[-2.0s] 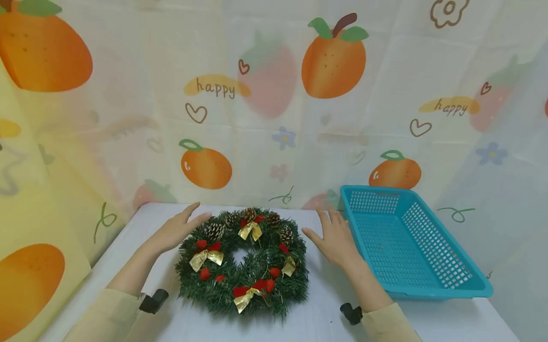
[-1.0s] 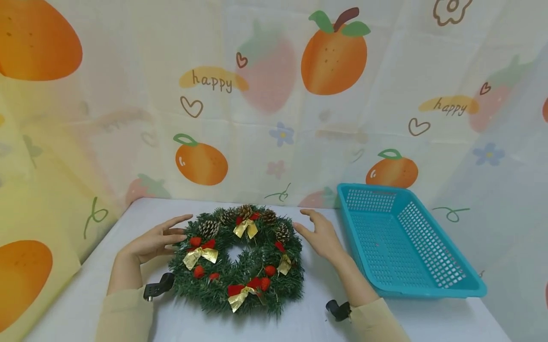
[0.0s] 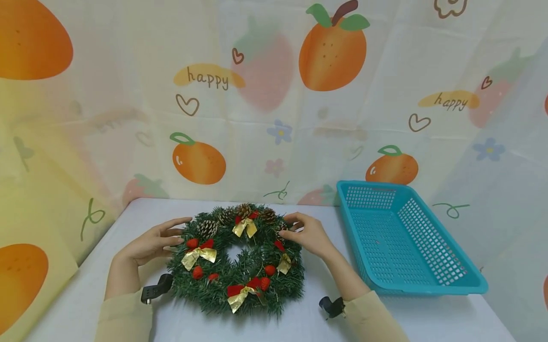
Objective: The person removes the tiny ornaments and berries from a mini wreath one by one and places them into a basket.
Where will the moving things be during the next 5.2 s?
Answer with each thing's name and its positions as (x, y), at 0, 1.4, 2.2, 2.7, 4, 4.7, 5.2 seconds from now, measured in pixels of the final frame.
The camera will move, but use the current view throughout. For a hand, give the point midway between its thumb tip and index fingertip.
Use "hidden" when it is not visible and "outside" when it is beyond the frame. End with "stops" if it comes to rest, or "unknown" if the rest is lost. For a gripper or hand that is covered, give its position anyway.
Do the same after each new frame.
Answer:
small white-tipped pine cone: (281, 230) (282, 231) (282, 230) (289, 220) (335, 190) (360, 185) (369, 189)
right hand: (276, 226) (279, 224) (280, 221) (286, 213) (332, 184) (358, 179) (369, 184)

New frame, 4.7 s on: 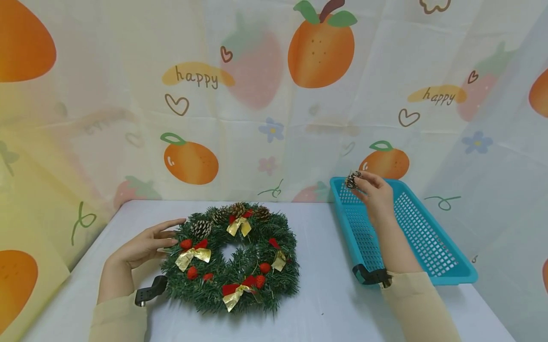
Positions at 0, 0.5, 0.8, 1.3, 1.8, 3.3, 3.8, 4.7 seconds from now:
small white-tipped pine cone: (352, 181) (361, 185) (363, 190) (365, 195) (348, 209) stops
right hand: (350, 175) (361, 180) (364, 185) (364, 189) (366, 189) (351, 186) (337, 186) (298, 191)

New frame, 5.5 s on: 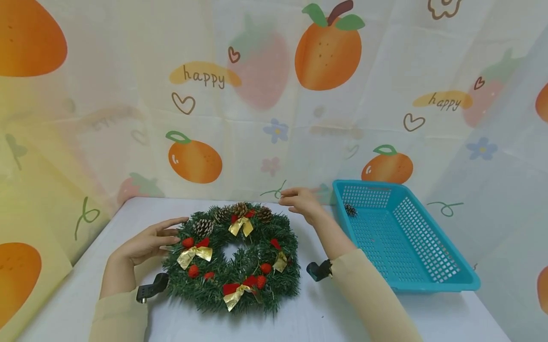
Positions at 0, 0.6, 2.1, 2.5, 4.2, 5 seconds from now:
small brown pine cone: (265, 215) (265, 215) (264, 213) (264, 214) (282, 206) (293, 203)
right hand: (277, 197) (261, 200) (257, 213) (258, 212) (279, 200) (290, 197)

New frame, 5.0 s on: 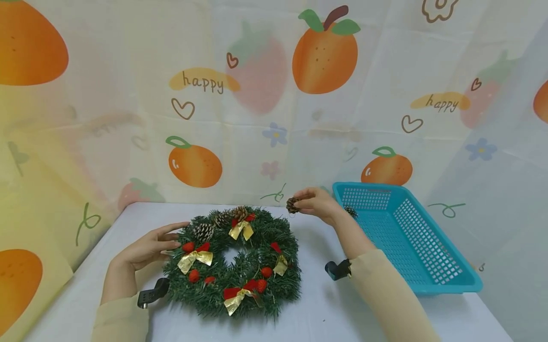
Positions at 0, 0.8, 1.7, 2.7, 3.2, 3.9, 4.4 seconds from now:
small brown pine cone: (293, 205) (310, 196) (342, 190) (359, 206) (358, 209) (356, 231) (356, 231)
right hand: (290, 200) (308, 190) (339, 185) (355, 200) stops

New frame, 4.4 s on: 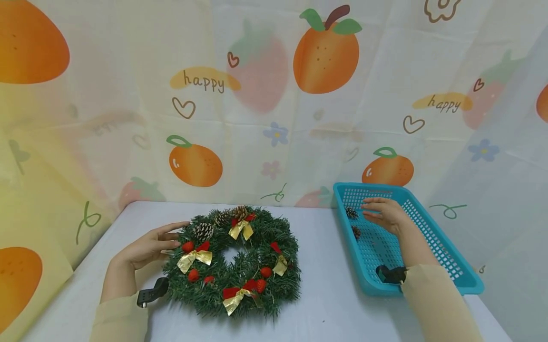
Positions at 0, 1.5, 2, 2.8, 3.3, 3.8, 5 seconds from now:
right hand: (357, 202) (340, 186) (322, 186) (296, 186) (278, 187) (259, 189) (239, 198)

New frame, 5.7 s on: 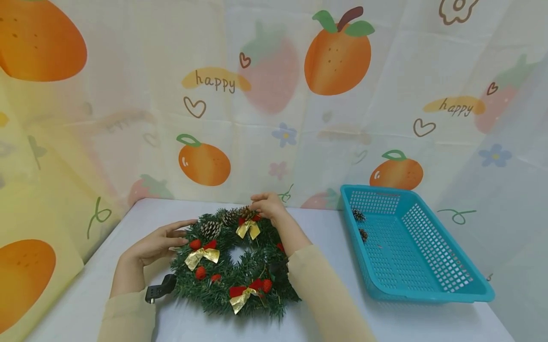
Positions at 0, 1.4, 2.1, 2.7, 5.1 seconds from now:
small golden-brown pine cone: (247, 212) (246, 212) (247, 207) (250, 198) hidden

